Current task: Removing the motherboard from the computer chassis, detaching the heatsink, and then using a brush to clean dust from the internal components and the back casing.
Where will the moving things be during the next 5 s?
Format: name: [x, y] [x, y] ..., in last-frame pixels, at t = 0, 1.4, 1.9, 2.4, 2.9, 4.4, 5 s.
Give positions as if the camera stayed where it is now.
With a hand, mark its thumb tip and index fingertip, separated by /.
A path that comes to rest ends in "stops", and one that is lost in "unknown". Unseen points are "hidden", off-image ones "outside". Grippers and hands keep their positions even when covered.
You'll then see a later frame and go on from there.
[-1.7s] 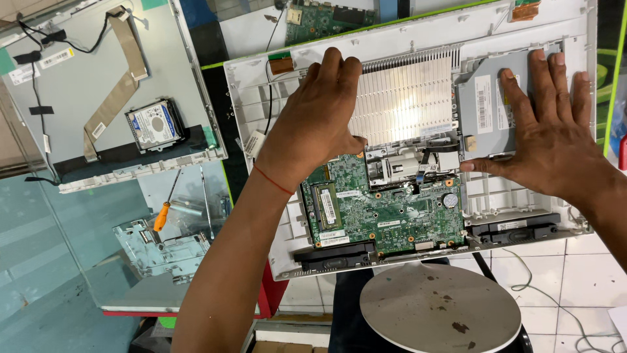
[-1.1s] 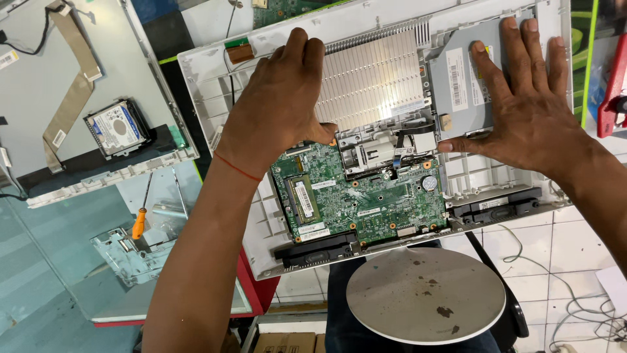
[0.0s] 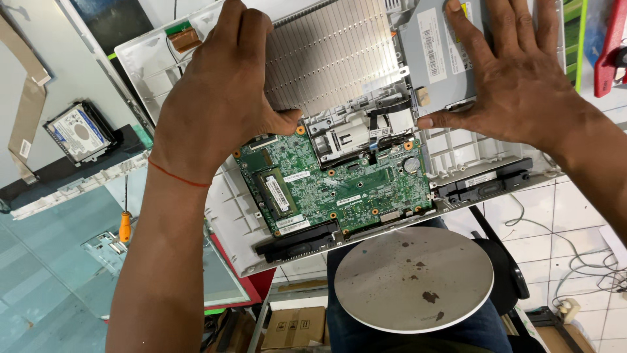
left hand: [291, 120]/[261, 44] [307, 110]/[272, 10] [307, 107]/[269, 20] [266, 176]/[236, 163] [260, 172]/[238, 172] [237, 161]/[239, 162] [251, 155]/[254, 171]
right hand: [420, 124]/outside [420, 124]/[455, 67] [421, 146]/[429, 138] [427, 143]/[428, 146] [428, 141]/[429, 144] [453, 203]/[436, 219] [445, 216]/[426, 213]

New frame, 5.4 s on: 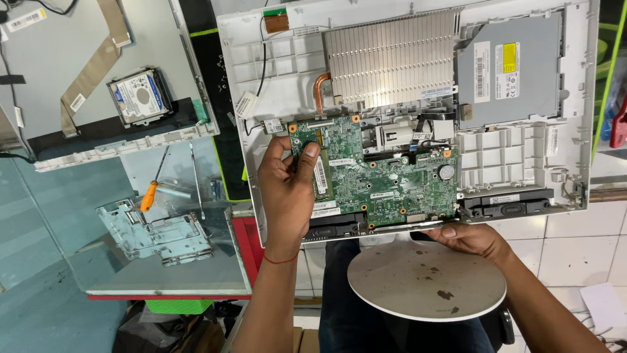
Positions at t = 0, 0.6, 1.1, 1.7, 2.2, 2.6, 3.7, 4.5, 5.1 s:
green motherboard with attached heatsink: [367, 176] [367, 176] [325, 153] [283, 216] [228, 332] outside [117, 250] [72, 131] [116, 126]
left hand: [310, 146]/[305, 151] [304, 145]/[301, 147] [225, 101]/[225, 106] [148, 194]/[146, 195] [109, 294]/[119, 281] [100, 343]/[99, 332] [45, 252]/[0, 240] [80, 111]/[27, 102] [91, 101]/[35, 95]
right hand: [448, 238]/[429, 234] [437, 242]/[415, 241] [430, 235]/[415, 232] [503, 244]/[493, 240] outside outside [220, 270]/[130, 214] [112, 199]/[46, 133] [399, 181]/[415, 146]

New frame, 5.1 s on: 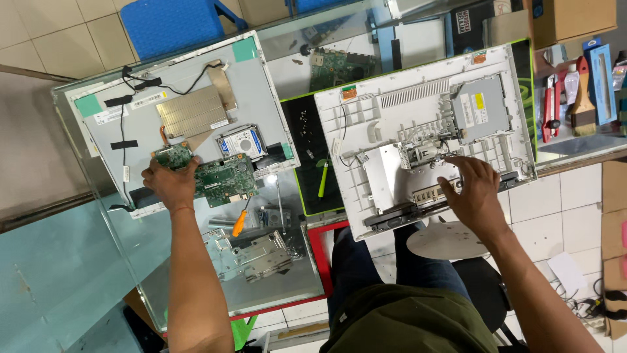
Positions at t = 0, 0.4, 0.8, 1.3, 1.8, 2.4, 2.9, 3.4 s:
wooden paintbrush with red tip: [583, 100] [583, 100] [583, 100] [575, 104] [529, 169] [473, 197] [423, 197] [376, 183]
left hand: [195, 160]/[152, 160] [210, 168]/[216, 189] [321, 206]/[319, 202] [344, 220]/[333, 214] [508, 214]/[490, 206] [460, 187]/[468, 172] [431, 204]/[428, 180] [390, 182]/[386, 173]
right hand: [439, 184]/[445, 162] [482, 188]/[478, 186] [536, 166]/[537, 158] [560, 139]/[593, 125] [531, 205]/[533, 196] [472, 152]/[462, 135] [446, 156]/[440, 140] [440, 159]/[440, 139]

